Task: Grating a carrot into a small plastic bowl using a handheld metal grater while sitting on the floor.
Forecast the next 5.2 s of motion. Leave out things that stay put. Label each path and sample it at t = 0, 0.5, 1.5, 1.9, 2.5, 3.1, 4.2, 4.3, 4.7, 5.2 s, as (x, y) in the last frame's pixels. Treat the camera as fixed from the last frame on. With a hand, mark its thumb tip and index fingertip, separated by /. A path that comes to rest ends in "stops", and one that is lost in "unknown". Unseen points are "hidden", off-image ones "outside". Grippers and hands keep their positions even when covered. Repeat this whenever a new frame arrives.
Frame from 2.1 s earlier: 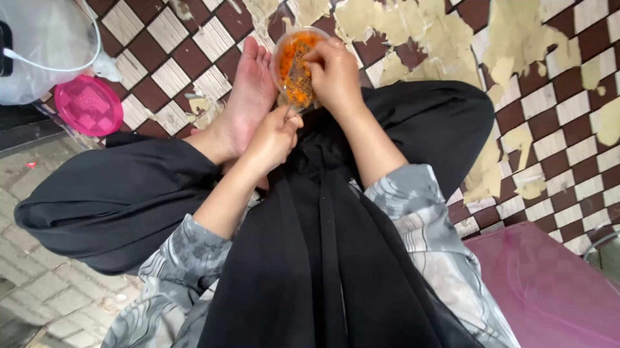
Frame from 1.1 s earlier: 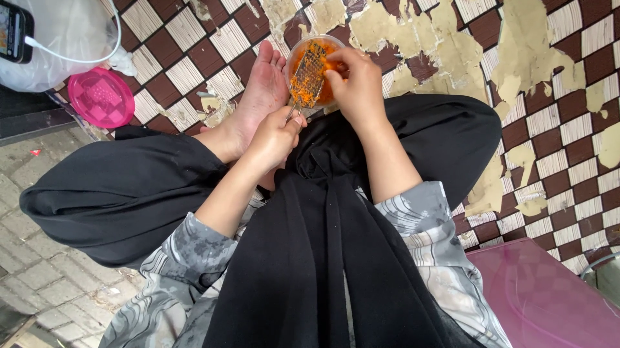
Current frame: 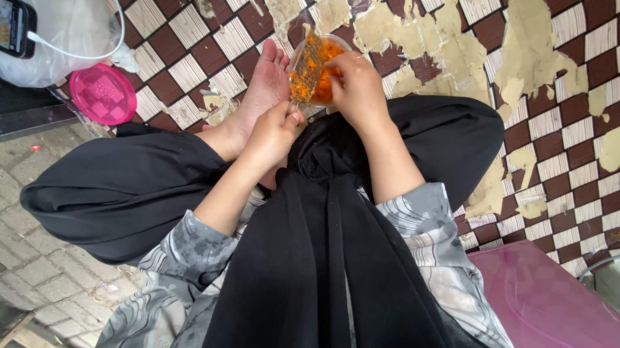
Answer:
handheld metal grater: (307, 72) (314, 77) (314, 76) (312, 74) (310, 71) (315, 85) (319, 79) (319, 79) (316, 76) (313, 83)
small carrot piece: (328, 72) (345, 55) (327, 63) (316, 78) (329, 75) (337, 56) (310, 91) (310, 91) (336, 78) (333, 65)
left hand: (295, 115)/(299, 123) (302, 120)/(306, 129) (304, 120)/(307, 128) (302, 116)/(307, 123) (297, 113)/(302, 120) (300, 126)/(305, 133) (309, 116)/(311, 125) (310, 116)/(312, 125) (304, 110)/(307, 119) (300, 118)/(305, 125)
right hand: (335, 75)/(326, 67) (350, 59)/(341, 51) (333, 64)/(326, 56) (321, 79)/(315, 75) (339, 76)/(328, 75) (340, 57)/(339, 53) (319, 91)/(306, 88) (318, 93)/(306, 89) (341, 78)/(334, 75) (339, 68)/(339, 64)

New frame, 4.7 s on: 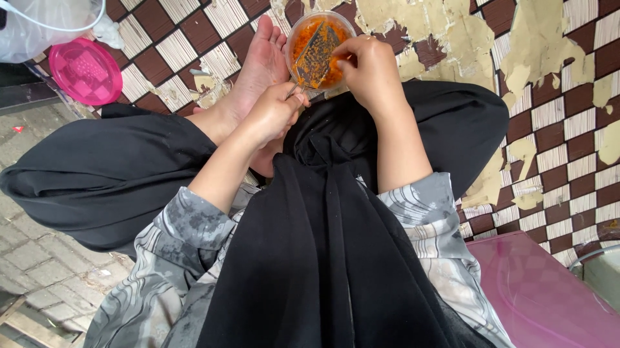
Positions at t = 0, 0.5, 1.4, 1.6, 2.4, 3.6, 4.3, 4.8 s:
small carrot piece: (336, 61) (334, 46) (344, 50) (344, 44) (334, 58) (337, 69) (327, 72) (330, 67)
right hand: (341, 61)/(334, 57) (340, 49)/(340, 46) (352, 54)/(347, 50) (349, 45)/(347, 42) (334, 63)/(328, 51) (340, 77)/(336, 72) (329, 78)/(325, 72) (331, 71)/(329, 65)

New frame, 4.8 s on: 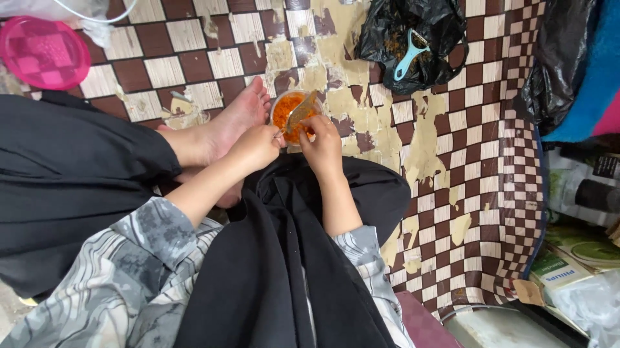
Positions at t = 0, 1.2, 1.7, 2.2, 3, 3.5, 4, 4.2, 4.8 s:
handheld metal grater: (299, 114) (300, 115) (291, 117) (290, 115) (294, 126) (296, 121) (294, 128) (292, 123) (298, 128)
small carrot piece: (302, 128) (323, 114) (295, 123) (312, 118) (309, 117) (291, 132) (309, 113) (312, 117) (329, 115)
left hand: (280, 140)/(280, 147) (269, 72)/(273, 86) (277, 145)/(269, 139) (273, 94)/(268, 83) (274, 151)/(271, 146) (277, 147)/(274, 142) (265, 156)/(264, 149) (266, 150)/(264, 143) (275, 149)/(271, 150)
right hand: (302, 131)/(303, 126) (323, 118)/(327, 108) (298, 125)/(301, 119) (313, 119)/(315, 117) (308, 119)/(312, 114) (295, 130)/(297, 124) (310, 117)/(313, 111) (314, 121)/(315, 114) (333, 118)/(336, 109)

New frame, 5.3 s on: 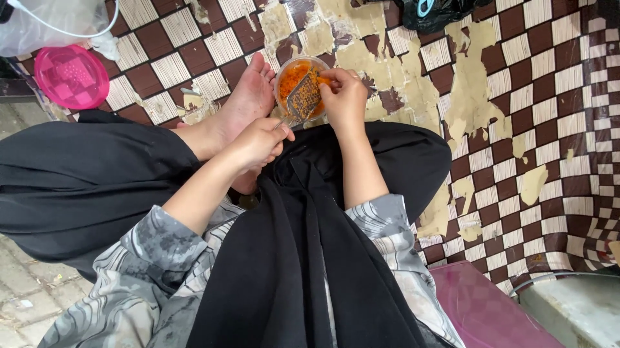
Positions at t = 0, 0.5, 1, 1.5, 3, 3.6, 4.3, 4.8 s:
small carrot piece: (324, 81) (315, 86) (316, 89) (302, 96) (300, 99) (309, 86) (308, 85) (304, 93)
left hand: (284, 127)/(292, 138) (297, 129)/(301, 138) (296, 131)/(300, 140) (292, 130)/(297, 135) (291, 125)/(294, 134) (290, 121)/(295, 129) (289, 129)/(294, 136) (288, 127)/(293, 134)
right hand: (325, 86)/(324, 75) (315, 91)/(317, 85) (317, 92)/(312, 88) (309, 91)/(303, 89) (306, 92)/(300, 94) (312, 89)/(308, 79) (312, 90)/(312, 93) (306, 94)/(308, 101)

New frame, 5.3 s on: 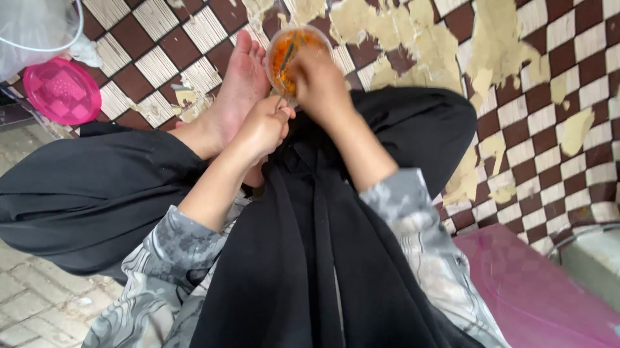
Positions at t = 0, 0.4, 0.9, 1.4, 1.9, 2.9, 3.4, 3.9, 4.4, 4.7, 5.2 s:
right hand: (306, 68)/(301, 72) (297, 70)/(298, 75) (294, 72)/(298, 79) (295, 71)/(297, 77) (302, 63)/(303, 66) (296, 65)/(299, 70) (299, 62)/(301, 65) (295, 61)/(294, 57) (298, 66)/(291, 57) (297, 67)/(295, 67) (298, 66)/(298, 68)

